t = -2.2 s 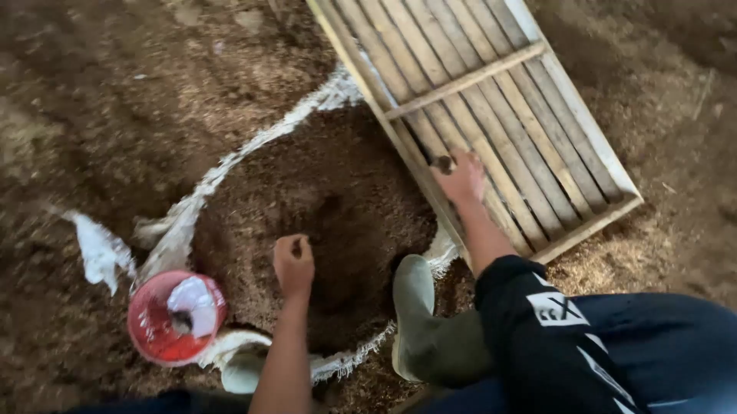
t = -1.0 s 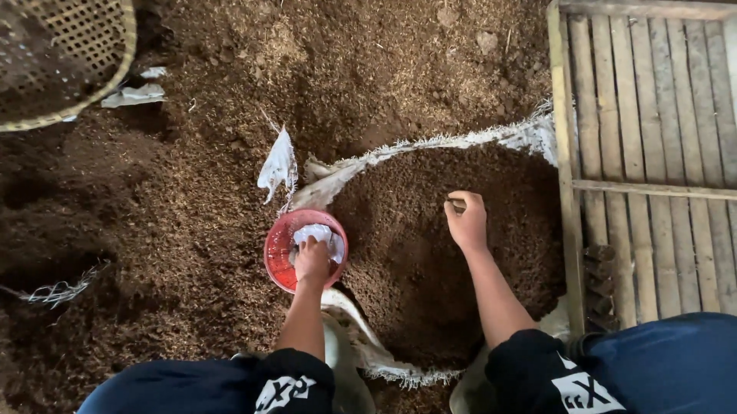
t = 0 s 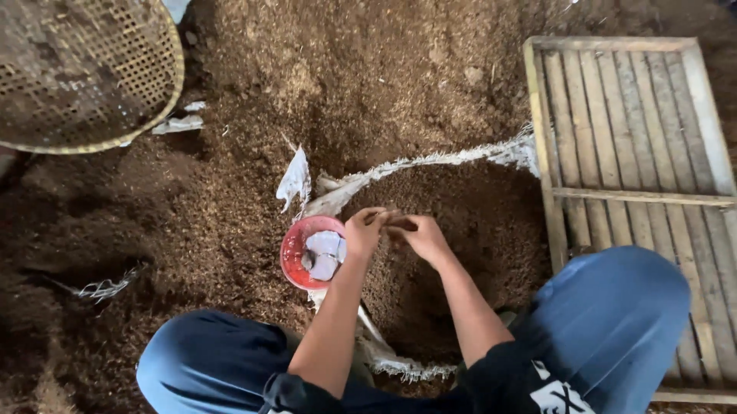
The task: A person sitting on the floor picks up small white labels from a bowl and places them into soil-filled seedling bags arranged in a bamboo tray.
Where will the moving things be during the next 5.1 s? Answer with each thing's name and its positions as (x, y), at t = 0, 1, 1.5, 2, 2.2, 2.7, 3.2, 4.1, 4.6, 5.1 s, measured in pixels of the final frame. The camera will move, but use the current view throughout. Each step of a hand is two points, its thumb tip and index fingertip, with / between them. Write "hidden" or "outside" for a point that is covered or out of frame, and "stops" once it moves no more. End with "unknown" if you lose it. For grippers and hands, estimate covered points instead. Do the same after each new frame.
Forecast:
right hand: (389, 231)/(390, 226) (398, 221)/(403, 221) (396, 208)/(399, 212) (392, 215)/(398, 217) (396, 217)/(398, 218) (397, 214)/(402, 212) stops

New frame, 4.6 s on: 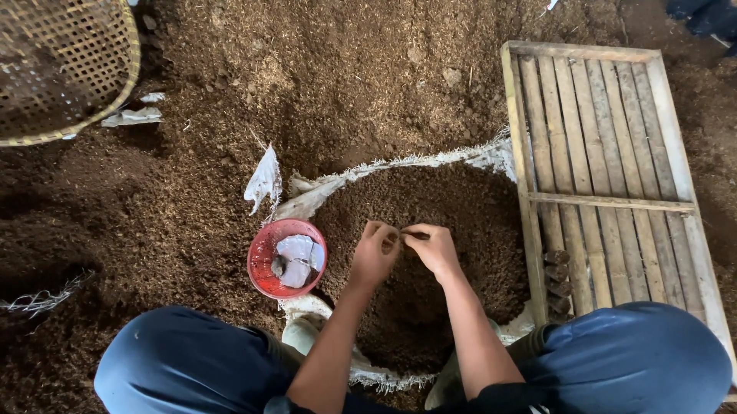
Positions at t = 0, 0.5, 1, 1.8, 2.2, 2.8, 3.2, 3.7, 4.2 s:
right hand: (404, 237)/(406, 234) (400, 239)/(402, 234) (400, 241)/(402, 235) (407, 240)/(409, 239) (407, 239)/(409, 236) (399, 240)/(398, 239) (403, 235)/(399, 235) (395, 246)/(394, 241) (395, 248)/(395, 244)

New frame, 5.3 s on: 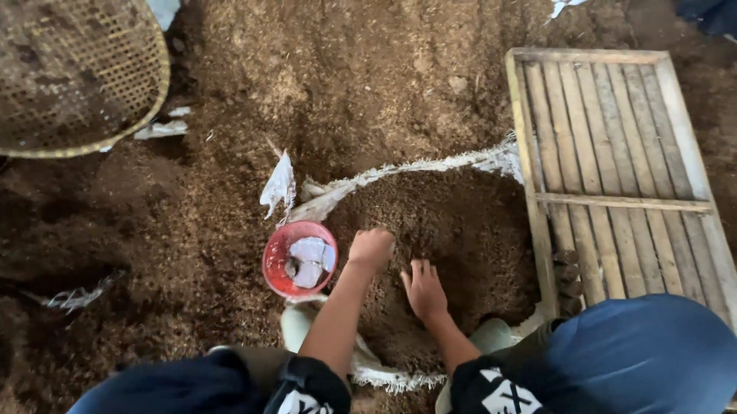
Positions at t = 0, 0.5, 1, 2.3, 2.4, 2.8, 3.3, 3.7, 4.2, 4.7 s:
small clear plastic seedling bag: (388, 243) (395, 253) stops
right hand: (402, 275)/(413, 265) (428, 240)/(428, 259) (433, 193)/(420, 216) (393, 243)/(413, 230) (396, 244)/(404, 234) (400, 241)/(404, 241) (399, 246)/(404, 245) (400, 247)/(401, 244) (403, 256)/(410, 245) (427, 204)/(421, 227)

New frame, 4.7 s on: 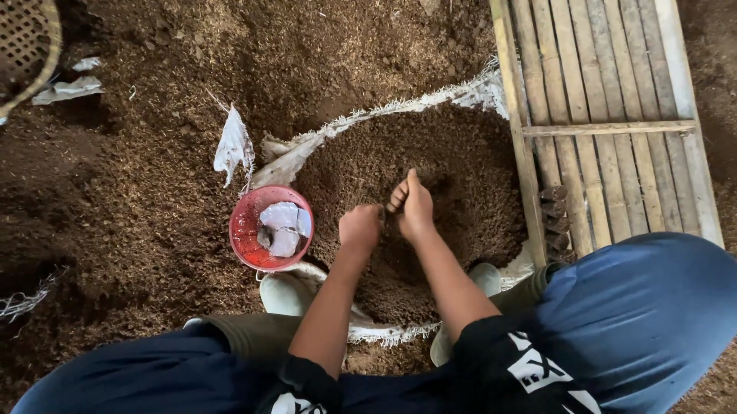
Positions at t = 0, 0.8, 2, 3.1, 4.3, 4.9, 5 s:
right hand: (415, 167)/(411, 193) (403, 176)/(398, 195) (387, 212)/(389, 208) (387, 216)/(388, 214) (398, 217)/(404, 225) (406, 168)/(402, 189) (403, 169)/(402, 190)

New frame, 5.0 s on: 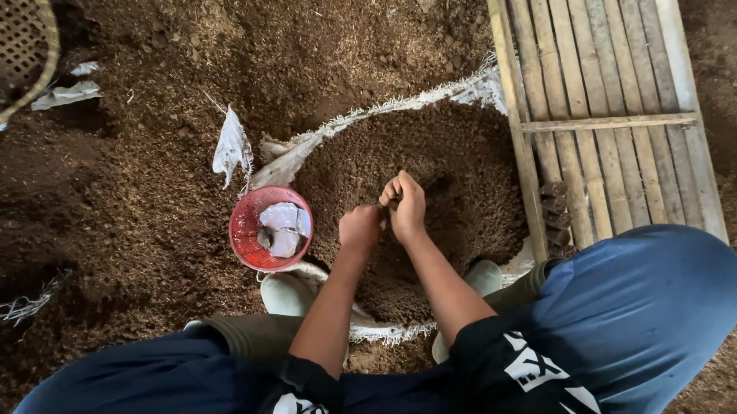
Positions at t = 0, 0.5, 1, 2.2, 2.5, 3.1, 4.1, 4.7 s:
right hand: (402, 170)/(401, 191) (401, 177)/(402, 198) (386, 217)/(388, 206) (382, 215)/(389, 210) (383, 218)/(385, 213) (378, 215)/(381, 211) (385, 212)/(386, 213) (383, 214)/(386, 207)

